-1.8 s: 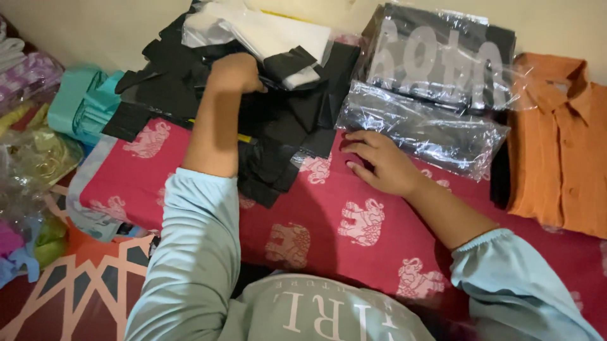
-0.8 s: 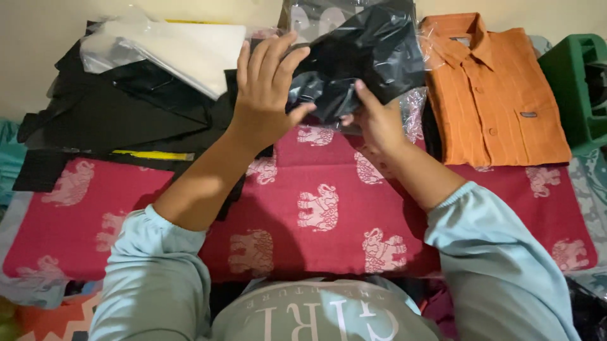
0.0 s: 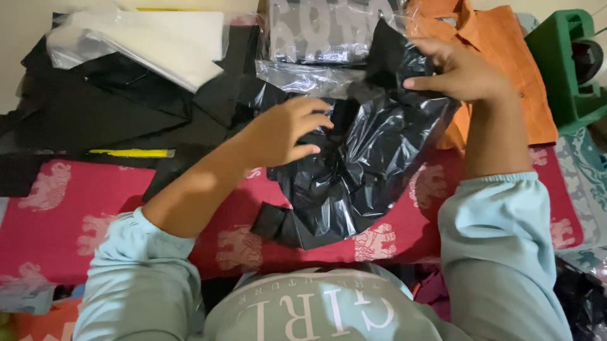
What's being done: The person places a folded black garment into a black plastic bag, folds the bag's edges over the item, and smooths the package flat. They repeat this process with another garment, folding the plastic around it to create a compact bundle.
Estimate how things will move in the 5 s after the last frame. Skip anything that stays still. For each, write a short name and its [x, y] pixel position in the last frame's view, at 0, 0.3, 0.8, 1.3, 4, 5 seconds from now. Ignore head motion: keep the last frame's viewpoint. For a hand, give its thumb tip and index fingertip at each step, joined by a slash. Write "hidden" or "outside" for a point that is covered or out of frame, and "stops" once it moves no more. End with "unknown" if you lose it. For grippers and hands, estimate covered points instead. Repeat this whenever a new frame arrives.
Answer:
black plastic carrier bag: [360, 156] [365, 142] [361, 154] [350, 127] [330, 139] [305, 107]
folded black printed garment in clear wrap: [327, 30] [327, 30] [327, 30] [327, 30] [350, 48] [330, 157]
left hand: [313, 150]/[327, 128] [295, 157]/[288, 135] [327, 190]/[348, 152] [329, 190]/[332, 143] [326, 151]/[305, 111] [264, 111]/[274, 71]
right hand: [412, 88]/[393, 48] [432, 73]/[433, 49] [408, 75]/[395, 51] [421, 62]/[424, 22] [510, 4]/outside [407, 161]/[353, 143]

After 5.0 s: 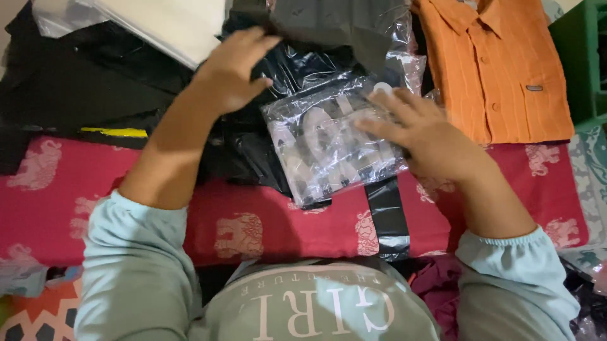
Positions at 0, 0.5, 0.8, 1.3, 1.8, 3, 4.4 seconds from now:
black plastic carrier bag: [308, 81] [309, 75] [309, 103] [304, 109] [306, 110] [312, 91] [311, 94]
folded black printed garment in clear wrap: [337, 137] [351, 133] [399, 84] [403, 76] [398, 78] [465, 75] [419, 73]
left hand: [264, 83]/[277, 38] [262, 118]/[281, 84] [260, 146]/[277, 121] [289, 204]/[293, 191] [292, 186]/[293, 183] [302, 125]/[304, 119] [261, 154]/[303, 90]
right hand: [414, 143]/[359, 122] [425, 153]/[375, 123] [448, 102]/[445, 98] [442, 95]/[439, 94] [437, 98]/[431, 91] [493, 69]/[497, 39] [357, 134]/[359, 102]

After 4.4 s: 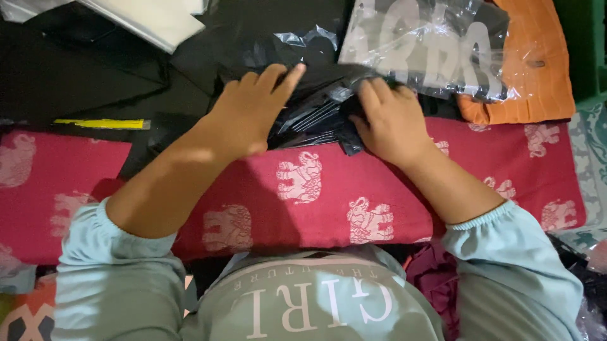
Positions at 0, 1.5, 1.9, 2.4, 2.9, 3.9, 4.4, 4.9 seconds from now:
black plastic carrier bag: [308, 71] [318, 65] [314, 64] [275, 81] [288, 11] [302, 20] [303, 16] [312, 11]
folded black printed garment in clear wrap: [427, 47] [427, 32] [472, 22] [397, 52] [317, 97] [323, 87] [321, 94] [353, 75]
left hand: [255, 137]/[299, 66] [259, 105]/[270, 51] [260, 108]/[272, 56] [262, 113]/[268, 56] [279, 98]/[267, 40] [269, 117]/[285, 55] [294, 126]/[314, 83] [339, 140]/[362, 115]
right hand: [357, 115]/[361, 81] [433, 53]/[423, 22] [499, 28]/[490, 17] [506, 14]/outside [361, 102]/[358, 66] [334, 95]/[314, 69] [333, 111]/[332, 52] [407, 51]/[416, 40]

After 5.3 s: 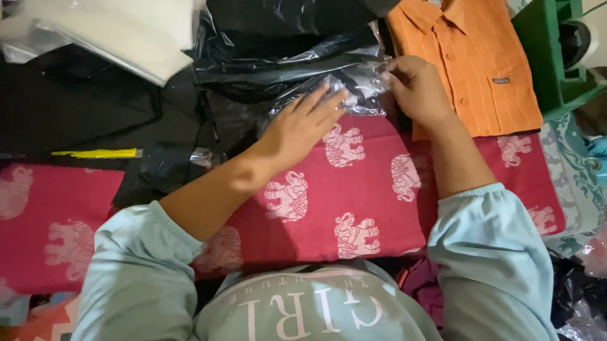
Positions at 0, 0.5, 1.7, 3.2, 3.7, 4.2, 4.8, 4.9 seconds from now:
black plastic carrier bag: [289, 47] [281, 61] [279, 54] [304, 129] [290, 124] [293, 137] [306, 151] [308, 153]
left hand: [309, 125]/[343, 104] [304, 125]/[323, 114] [192, 89]/[190, 72] [209, 181]/[222, 176] [212, 188]/[196, 176] [300, 176]/[308, 117] [296, 195]/[298, 126] [297, 190]/[296, 120]
right hand: [387, 77]/[388, 76] [391, 106]/[391, 109] [267, 91]/[261, 79] [336, 141]/[344, 149] [327, 180]/[332, 176] [352, 241]/[342, 216] [343, 175]/[339, 104] [348, 167]/[342, 95]

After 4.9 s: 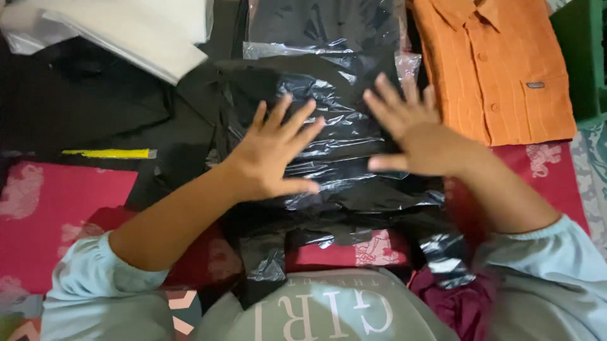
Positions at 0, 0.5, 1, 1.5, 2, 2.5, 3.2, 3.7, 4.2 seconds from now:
black plastic carrier bag: [327, 152] [313, 148] [315, 152] [311, 152] [312, 155] [316, 158] [317, 152] [318, 155] [316, 147]
left hand: [315, 190]/[317, 117] [300, 172]/[283, 80] [299, 174]/[281, 86] [299, 176]/[281, 90] [299, 176]/[281, 90] [286, 131]/[273, 86] [237, 111]/[215, 91] [210, 98]/[227, 85] [222, 111]/[242, 105]
right hand: [368, 168]/[365, 92] [322, 164]/[311, 80] [319, 168]/[309, 86] [319, 169]/[308, 91] [317, 168]/[309, 90] [328, 151]/[323, 71] [386, 96]/[399, 93] [361, 118]/[364, 86] [260, 252]/[250, 244]

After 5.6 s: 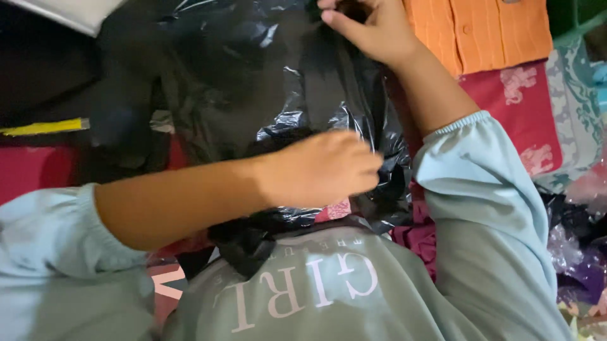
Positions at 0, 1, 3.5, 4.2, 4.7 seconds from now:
black plastic carrier bag: [285, 104] [283, 97] [299, 6] outside outside
left hand: [358, 187]/[367, 179] [404, 191]/[418, 166] outside outside outside
right hand: [330, 19]/[327, 7] [353, 3]/outside outside outside outside

